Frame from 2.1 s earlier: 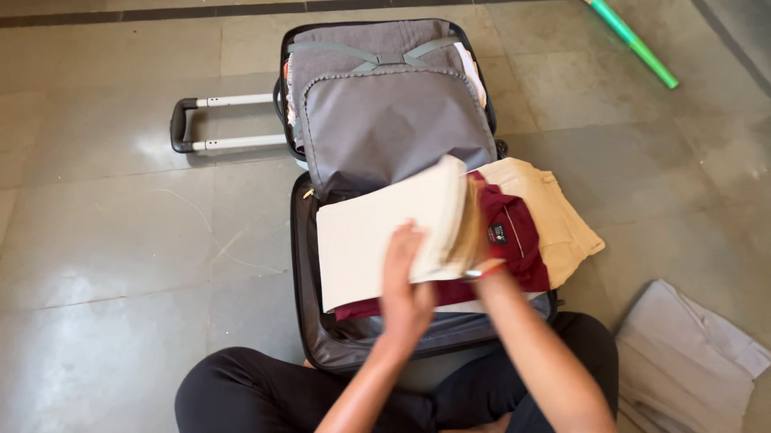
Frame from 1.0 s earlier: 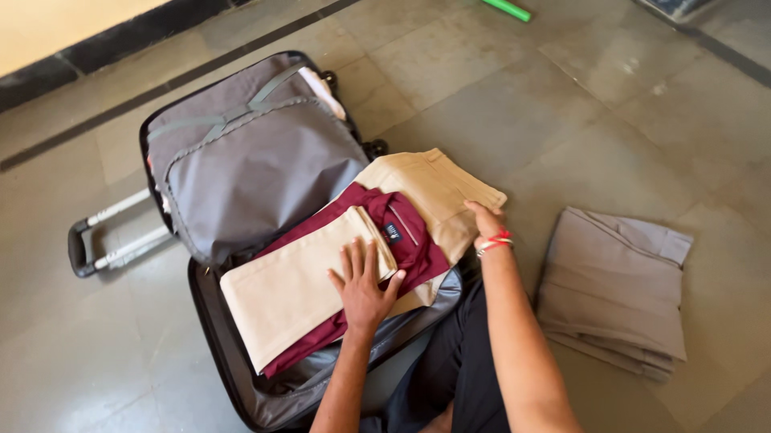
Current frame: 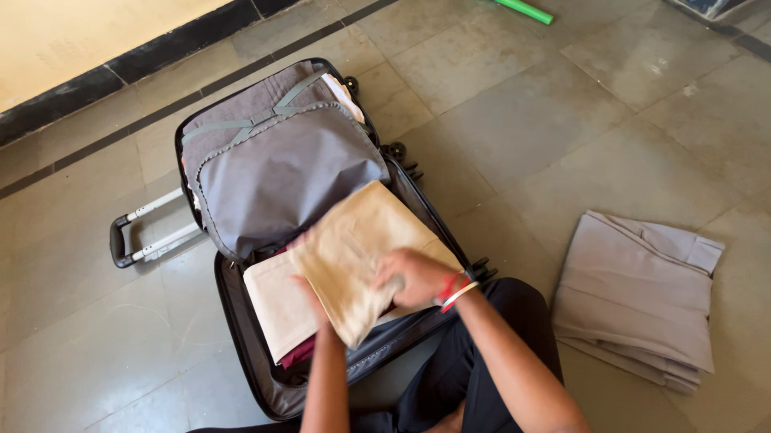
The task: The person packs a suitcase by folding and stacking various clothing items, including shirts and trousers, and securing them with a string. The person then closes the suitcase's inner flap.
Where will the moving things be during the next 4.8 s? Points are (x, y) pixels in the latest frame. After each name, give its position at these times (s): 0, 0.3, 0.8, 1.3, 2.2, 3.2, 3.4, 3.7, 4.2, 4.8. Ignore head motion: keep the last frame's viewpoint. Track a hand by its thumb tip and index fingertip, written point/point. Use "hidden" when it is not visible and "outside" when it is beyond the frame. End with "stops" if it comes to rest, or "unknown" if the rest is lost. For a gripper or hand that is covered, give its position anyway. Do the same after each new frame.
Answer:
beige trousers: (352, 267) (352, 267) (346, 269) (350, 268) (335, 269) (334, 273) (338, 269) (340, 272) (342, 270) (349, 270)
left hand: (297, 281)/(330, 261) (334, 277)/(327, 270) (318, 276)/(281, 267) (282, 308)/(251, 308) (330, 273)/(296, 255) (310, 286)/(275, 277) (322, 268)/(287, 258) (334, 266)/(296, 255) (345, 303)/(311, 285) (347, 301)/(315, 287)
right hand: (394, 294)/(373, 289) (381, 275)/(372, 257) (393, 257)/(397, 221) (398, 233)/(407, 226) (356, 257)/(361, 217) (376, 246)/(381, 213) (358, 257)/(367, 222) (361, 259)/(370, 224) (401, 251)/(408, 224) (414, 251)/(435, 225)

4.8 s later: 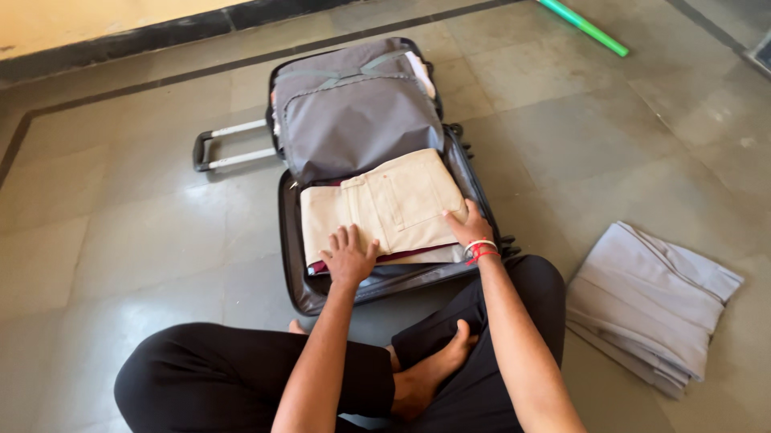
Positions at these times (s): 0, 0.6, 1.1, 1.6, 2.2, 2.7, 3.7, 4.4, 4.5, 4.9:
beige trousers: (385, 214) (385, 214) (371, 210) (374, 211) (380, 210) (380, 209) (429, 243) hidden hidden hidden
grey suitcase inner flap: (361, 126) (361, 126) (361, 126) (361, 126) (361, 126) (362, 122) (374, 213) (387, 231) (388, 229) (381, 222)
left hand: (376, 242)/(351, 225) (358, 250)/(348, 229) (355, 239)/(338, 227) (359, 239)/(342, 226) (294, 150)/(248, 151) (306, 118)/(293, 97) (310, 299)/(319, 300) (309, 305)/(317, 298) (317, 307)/(319, 294) (336, 275)/(333, 249)
right hand: (444, 214)/(468, 199) (445, 219)/(468, 208) (426, 210)/(441, 184) (431, 213)/(438, 187) (431, 212)/(440, 186) (433, 212)/(439, 186) (456, 188)/(454, 190) (475, 239)/(483, 235) (474, 241)/(482, 234) (464, 217)/(475, 213)

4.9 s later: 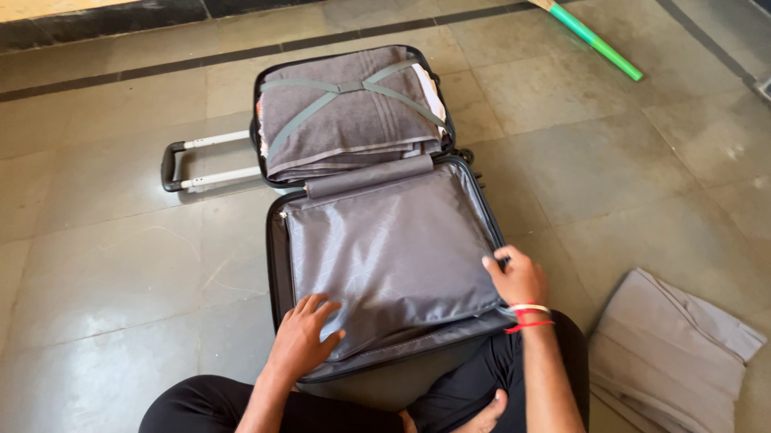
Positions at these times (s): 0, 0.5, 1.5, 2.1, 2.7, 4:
left hand: (341, 332)/(338, 301) (415, 321)/(400, 269) (279, 224)/(281, 222) (285, 302)/(286, 298) (327, 369)/(323, 371) (329, 368)/(333, 365)
right hand: (484, 263)/(496, 259) (413, 275)/(428, 238) (414, 268)/(429, 240) (417, 272)/(431, 243) (334, 376)/(321, 354) (448, 331)/(443, 333)

